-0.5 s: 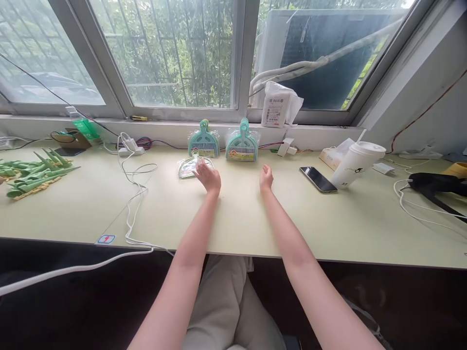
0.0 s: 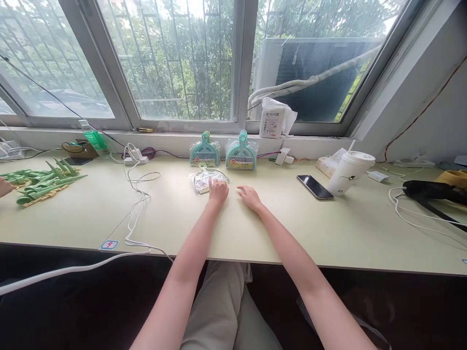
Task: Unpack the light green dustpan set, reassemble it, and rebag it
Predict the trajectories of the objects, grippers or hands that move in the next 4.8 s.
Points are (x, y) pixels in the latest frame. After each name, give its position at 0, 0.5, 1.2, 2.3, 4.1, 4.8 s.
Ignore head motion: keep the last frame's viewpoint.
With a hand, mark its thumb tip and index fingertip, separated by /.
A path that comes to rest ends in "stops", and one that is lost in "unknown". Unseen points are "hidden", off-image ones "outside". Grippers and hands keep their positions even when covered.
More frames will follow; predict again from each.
light green dustpan: (208, 180) (213, 180) (237, 191) (235, 180) (237, 182) (237, 185)
light green hand brush: (207, 178) (212, 178) (236, 188) (234, 176) (236, 181) (236, 184)
clear plastic bag: (207, 181) (212, 181) (237, 192) (235, 180) (228, 181) (221, 188)
colorful paper label card: (205, 186) (210, 186) (239, 198) (238, 186) (243, 185) (245, 186)
left hand: (226, 185)/(227, 186) (221, 189)/(224, 188) (225, 178)/(226, 180) (231, 181)/(229, 179) (206, 170)/(204, 169) (215, 174)/(215, 178)
right hand: (239, 191)/(236, 188) (245, 184)/(242, 182) (254, 189)/(250, 183) (250, 179)/(246, 177) (248, 183)/(251, 176) (249, 184)/(251, 176)

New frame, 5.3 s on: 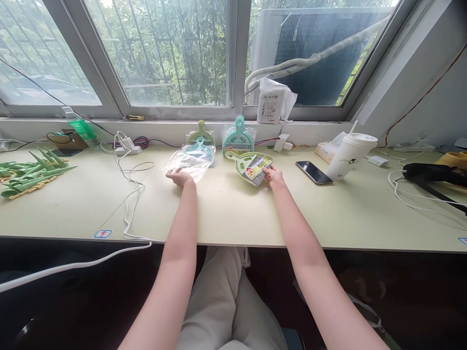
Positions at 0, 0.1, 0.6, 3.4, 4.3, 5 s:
light green dustpan: (252, 167) (253, 169) (249, 165) (236, 178) (246, 182) (247, 183)
light green hand brush: (251, 165) (251, 167) (247, 163) (234, 175) (240, 180) (242, 178)
clear plastic bag: (187, 165) (185, 166) (180, 177) stops
colorful paper label card: (258, 168) (258, 169) (254, 166) (306, 180) stops
left hand: (180, 175)/(172, 168) (180, 176)/(168, 170) (212, 159)/(210, 154) (229, 164)/(234, 169) (235, 167)/(242, 171) (234, 168)/(241, 171)
right hand: (261, 168)/(264, 164) (261, 168)/(266, 164) (258, 168)/(260, 164) (238, 172)/(239, 170) (239, 171)/(241, 173) (241, 169)/(243, 173)

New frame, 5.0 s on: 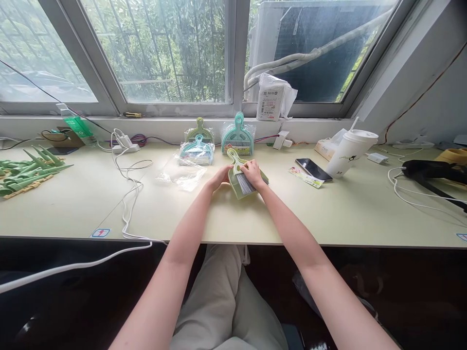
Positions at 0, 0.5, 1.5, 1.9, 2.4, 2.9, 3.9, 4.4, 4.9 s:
light green dustpan: (246, 181) (244, 180) (221, 174) (227, 179) (230, 182) stops
light green hand brush: (242, 176) (240, 176) (254, 163) (266, 181) stops
left hand: (234, 166)/(241, 169) (234, 169)/(238, 171) (214, 170)/(216, 163) (216, 174)/(219, 170) (215, 169)/(218, 167) (210, 168)/(216, 167) (205, 165)/(212, 164) (205, 165)/(211, 164) (217, 167)/(217, 169)
right hand: (241, 167)/(242, 170) (239, 168)/(242, 171) (255, 151)/(253, 158) (261, 172)/(265, 171) (261, 173)/(261, 174) (260, 171)/(259, 172) (269, 163)/(266, 163) (266, 164)/(265, 164) (259, 176)/(261, 176)

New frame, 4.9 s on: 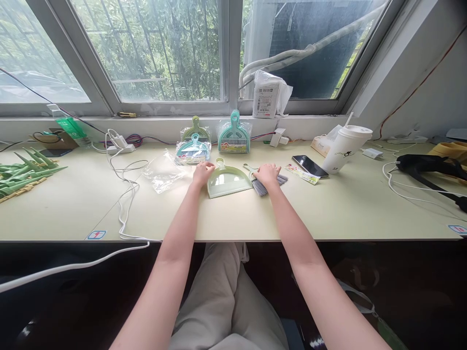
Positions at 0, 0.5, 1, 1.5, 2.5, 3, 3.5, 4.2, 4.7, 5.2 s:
light green dustpan: (228, 181) (228, 180) (229, 179) (234, 181) (246, 181) (247, 177) stops
light green hand brush: (262, 181) (260, 178) (255, 175) (250, 179) (247, 179) (246, 175) stops
left hand: (214, 166)/(214, 168) (215, 170)/(213, 174) (214, 172)/(214, 176) (223, 174)/(220, 179) (221, 173)/(226, 168) (225, 174)/(231, 174) (226, 174)/(232, 175) (225, 176)/(231, 177) (225, 176)/(230, 177) (228, 173)/(233, 174)
right hand: (256, 174)/(259, 174) (256, 169)/(257, 168) (250, 166)/(253, 165) (243, 172)/(245, 171) (236, 176)/(238, 174) (241, 174)/(240, 173) stops

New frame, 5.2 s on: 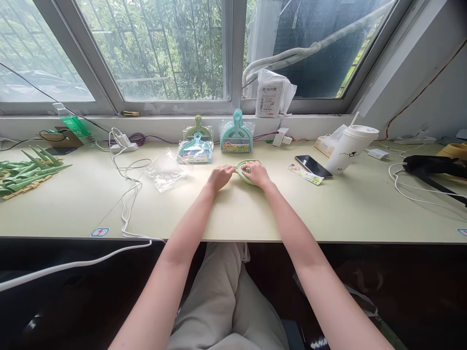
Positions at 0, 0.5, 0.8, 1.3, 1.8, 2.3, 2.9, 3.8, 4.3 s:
light green dustpan: (248, 173) (248, 167) (248, 170) (237, 166) (233, 168) (233, 168) (234, 168) (238, 169) (235, 162)
light green hand brush: (248, 171) (248, 165) (248, 166) (237, 164) (233, 166) (233, 166) (234, 166) (237, 167) (234, 160)
colorful paper label card: (306, 174) (306, 174) (306, 174) (306, 174) (277, 169) (277, 170) (271, 170) (249, 157) (241, 162)
left hand: (230, 172)/(235, 173) (234, 159)/(228, 147) (248, 167)/(248, 163) (229, 166)/(226, 156) (224, 166)/(221, 157) (225, 166)/(221, 157) (225, 166)/(221, 158) (232, 168)/(233, 165) (229, 163)/(227, 162)
right hand: (243, 172)/(242, 171) (246, 163)/(246, 162) (247, 163)/(248, 162) (270, 168)/(279, 165) (259, 168)/(258, 165) (259, 170)/(257, 170) (248, 173)/(249, 167) (247, 157)/(239, 155) (233, 167)/(227, 164)

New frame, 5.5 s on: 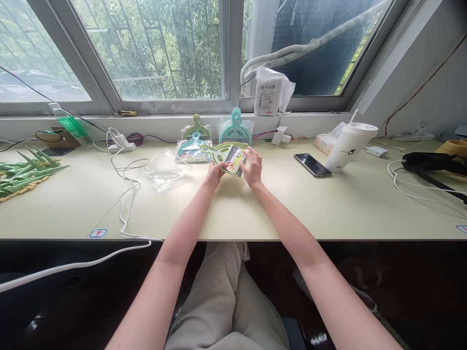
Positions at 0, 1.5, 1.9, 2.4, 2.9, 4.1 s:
right hand: (241, 161)/(242, 151) (239, 165)/(241, 161) stops

